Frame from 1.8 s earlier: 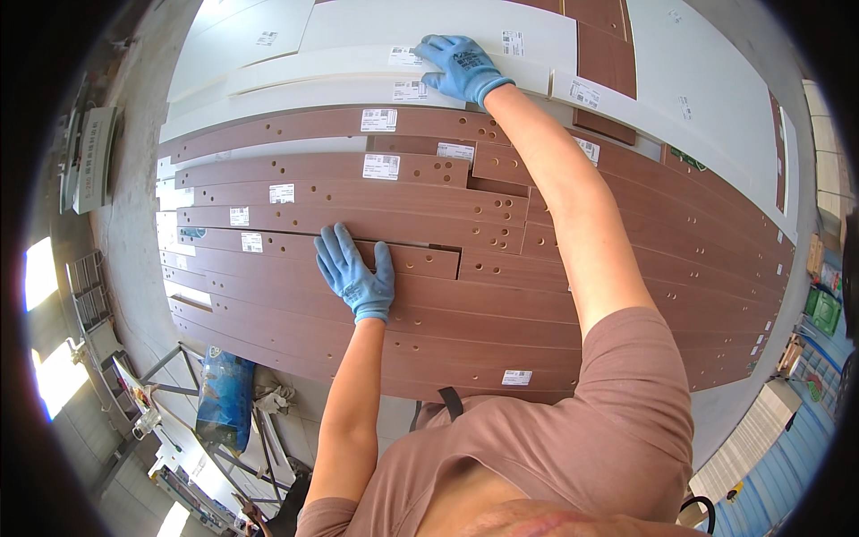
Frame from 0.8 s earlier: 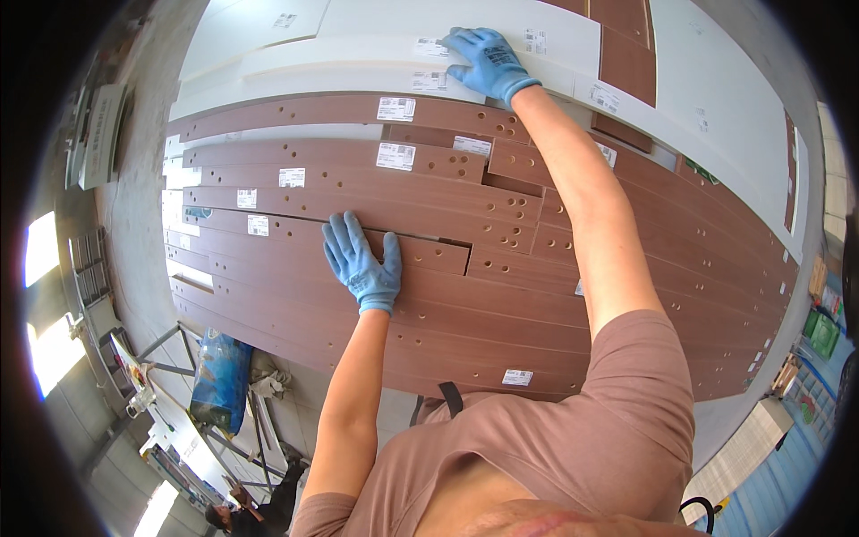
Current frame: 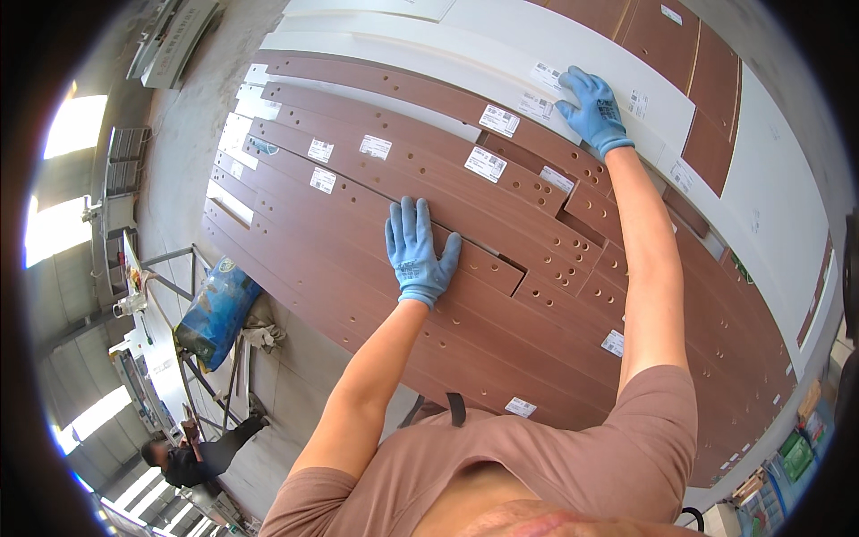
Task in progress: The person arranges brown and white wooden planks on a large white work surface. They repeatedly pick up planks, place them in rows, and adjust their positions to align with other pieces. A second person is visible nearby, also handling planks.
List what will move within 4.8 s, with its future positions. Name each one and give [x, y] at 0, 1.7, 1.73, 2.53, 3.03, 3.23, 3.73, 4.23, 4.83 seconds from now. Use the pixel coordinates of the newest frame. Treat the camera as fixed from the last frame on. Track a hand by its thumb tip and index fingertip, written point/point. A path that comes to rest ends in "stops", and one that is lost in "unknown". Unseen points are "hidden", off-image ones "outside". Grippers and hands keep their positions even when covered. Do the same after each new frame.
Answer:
narrow white plank: [534, 74] [426, 249] [426, 244] [394, 273] stops
long brown plank with label: hidden hidden hidden [189, 416] [189, 416] [189, 416] [189, 416] [184, 424] [158, 414]
left hand: [452, 237]/[420, 201] [345, 369]/[330, 358] [342, 378]/[328, 369] [254, 395]/[258, 396] [263, 428]/[270, 428] [260, 428]/[265, 427] [215, 435]/[218, 434] [199, 426]/[202, 424] [159, 416]/[157, 407]
right hand: [560, 102]/[562, 79] [540, 307]/[548, 282] [542, 307]/[550, 281] [261, 340]/[249, 332] [198, 377]/[192, 377] [192, 396]/[188, 396] [197, 409]/[189, 404] [191, 418]/[191, 412] [183, 424]/[174, 415]

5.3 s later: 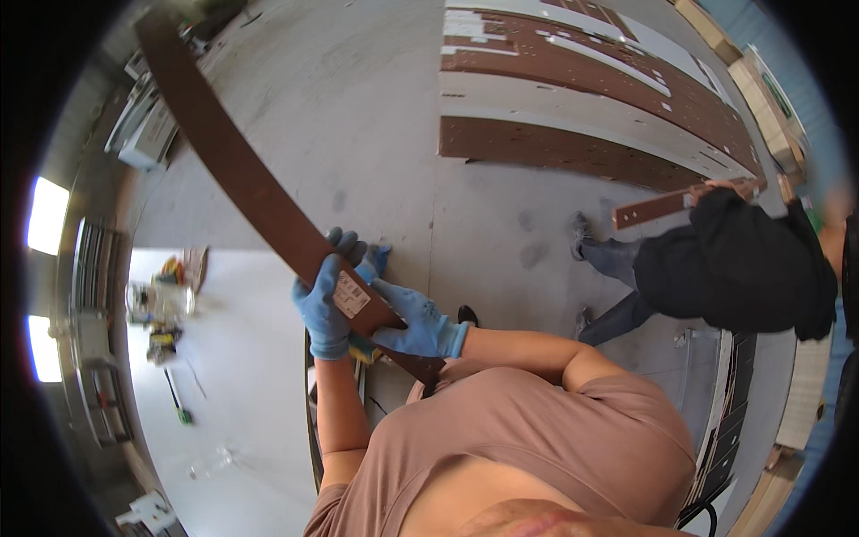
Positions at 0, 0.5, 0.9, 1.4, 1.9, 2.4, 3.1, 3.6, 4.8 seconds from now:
long brown plank with label: [275, 215] [459, 35] [515, 9] [576, 36] [580, 62] [589, 64] [602, 69] [591, 71] [591, 71]
left hand: [333, 260]/[331, 234] [466, 69]/[471, 73] [510, 37]/[509, 44] [508, 39]/[507, 40] [503, 49]/[504, 52] [544, 82]/[552, 66] [561, 80]/[571, 67] stops
right hand: [374, 331]/[367, 287] [457, 132]/[462, 124] [485, 77]/[492, 78] [540, 60]/[544, 67] [547, 70]/[545, 83] [598, 82]/[600, 91] [664, 101]/[684, 114] [660, 100]/[679, 106] [679, 100]/[691, 114]

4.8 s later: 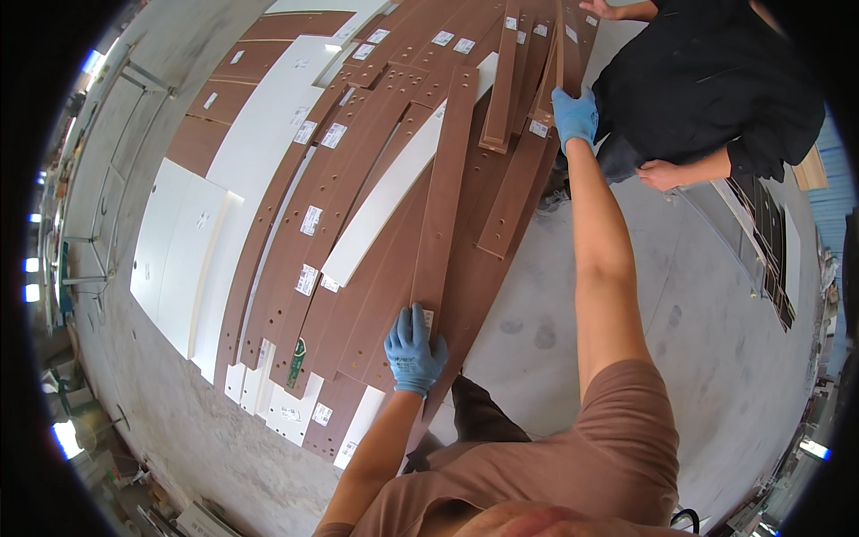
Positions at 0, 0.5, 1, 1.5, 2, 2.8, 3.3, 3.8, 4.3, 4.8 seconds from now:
medium brown plank with label: [566, 60] [394, 105] [285, 376] [300, 453] [291, 415] [246, 375] [231, 315] [232, 282] [233, 288] [237, 288]
left hand: [437, 337]/[415, 305] [437, 333]/[415, 304] [184, 406]/[193, 368] [259, 483]/[259, 482] [265, 481]/[268, 471] [216, 442]/[229, 429] [211, 397]/[223, 386] [212, 353]/[223, 349] [217, 355]/[225, 359] [222, 358]/[228, 359]
right hand: [555, 87]/[582, 85] [426, 214]/[440, 178] [401, 386]/[369, 365] [338, 431]/[310, 430] [312, 369]/[283, 360] [268, 448]/[261, 430] [273, 439]/[269, 425] [256, 421]/[254, 406] [222, 403]/[221, 389] [229, 397]/[231, 382]

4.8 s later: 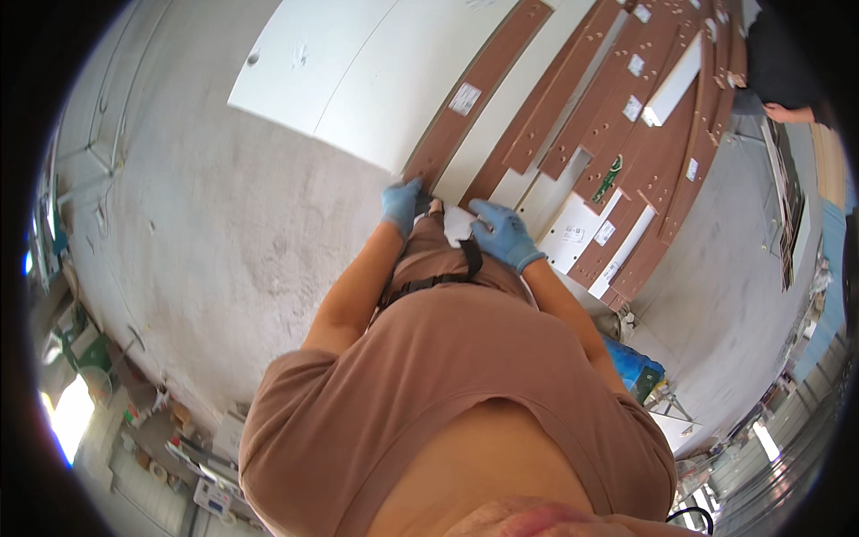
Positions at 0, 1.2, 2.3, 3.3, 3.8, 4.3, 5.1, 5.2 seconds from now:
long brown plank with label: [701, 137] [703, 125] [661, 117] [610, 142] [566, 116] [525, 81] [524, 96] [526, 95]
short brown plank with label: [736, 67] [736, 67] [736, 67] [540, 36] [521, 35] [425, 10] stops
left hand: [419, 179]/[420, 183] [464, 189]/[459, 193] [449, 150]/[446, 149] [539, 97]/[517, 45] [507, 46]/[490, 29] [390, 38]/[381, 17] [388, 64]/[378, 32] [390, 66]/[380, 30]
right hand: [476, 222]/[474, 202] [662, 182]/[682, 183] [595, 198]/[615, 197] [524, 237]/[554, 233] [476, 221]/[512, 218] [445, 183]/[475, 182] [428, 218]/[462, 231] [429, 213]/[464, 223]

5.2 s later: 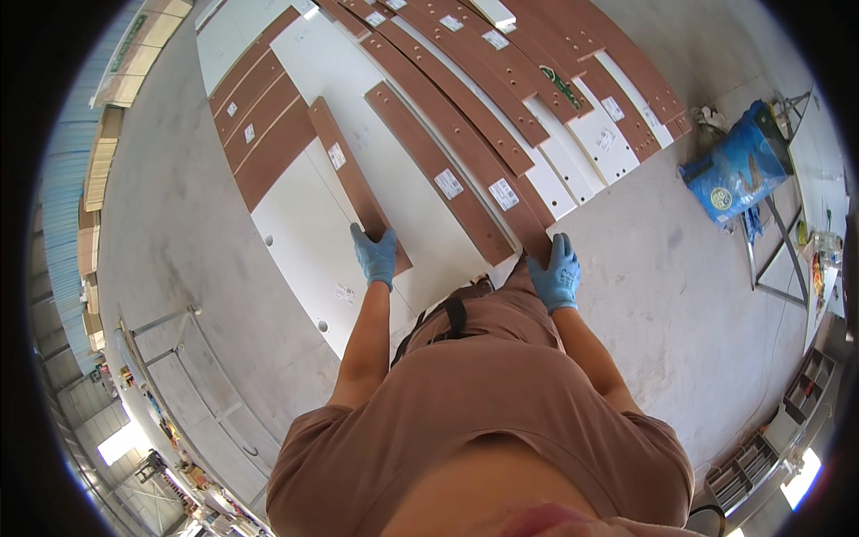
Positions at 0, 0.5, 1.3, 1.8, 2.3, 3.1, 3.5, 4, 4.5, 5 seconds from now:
long brown plank with label: [459, 134] [451, 128] [451, 120] [451, 117] [477, 123] [509, 86] [504, 82] stops
short brown plank with label: hidden hidden hidden hidden [393, 73] [393, 73] [393, 73] [419, 103] [420, 97] [426, 100]
left hand: [390, 230]/[355, 224] [400, 232]/[360, 225] [399, 233]/[362, 227] [400, 231]/[361, 226] [400, 230]/[361, 225] [399, 230]/[361, 226] [399, 229]/[362, 227] [396, 225]/[369, 227] [419, 211]/[387, 198] [457, 173]/[427, 155]
right hand: [532, 260]/[555, 234] [527, 262]/[553, 236] [526, 256]/[555, 228] [528, 255]/[553, 230] [563, 268]/[585, 240] [577, 195]/[595, 177] [556, 198]/[573, 166] [480, 191]/[480, 166] stops

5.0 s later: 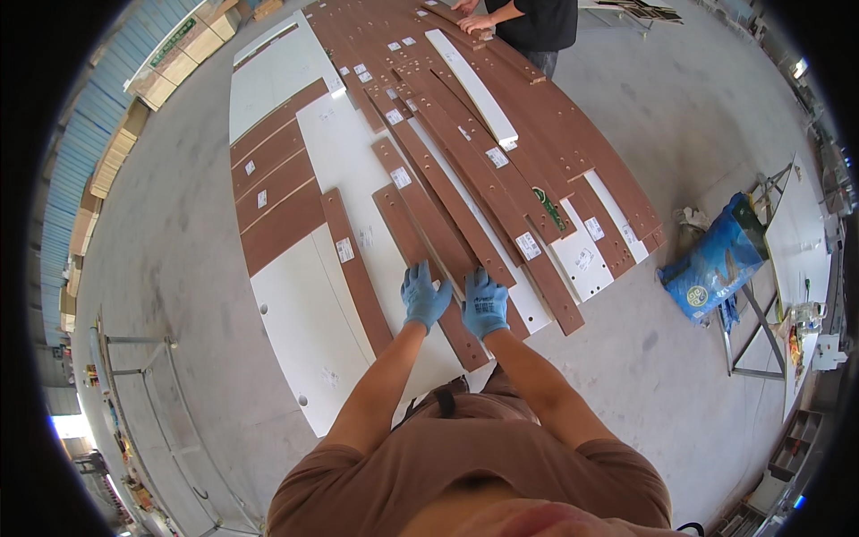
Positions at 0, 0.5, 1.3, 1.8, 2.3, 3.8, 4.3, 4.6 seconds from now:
narrow white plank: [474, 87] [479, 92] [469, 116] [459, 223] [436, 251] [459, 264] stops
short brown plank with label: [429, 222] [428, 203] [344, 236] [350, 264] stops
left hand: [446, 281]/[422, 261] [466, 257]/[425, 241] [388, 289]/[343, 280] [381, 290]/[353, 278] [443, 254]/[443, 258] stops
right hand: [466, 301]/[473, 277] [492, 157]/[506, 138] [494, 174]/[486, 163] [490, 334]/[499, 307] [482, 356]/[486, 327] [500, 350]/[504, 359] [487, 349]/[509, 335] [483, 354]/[503, 331]

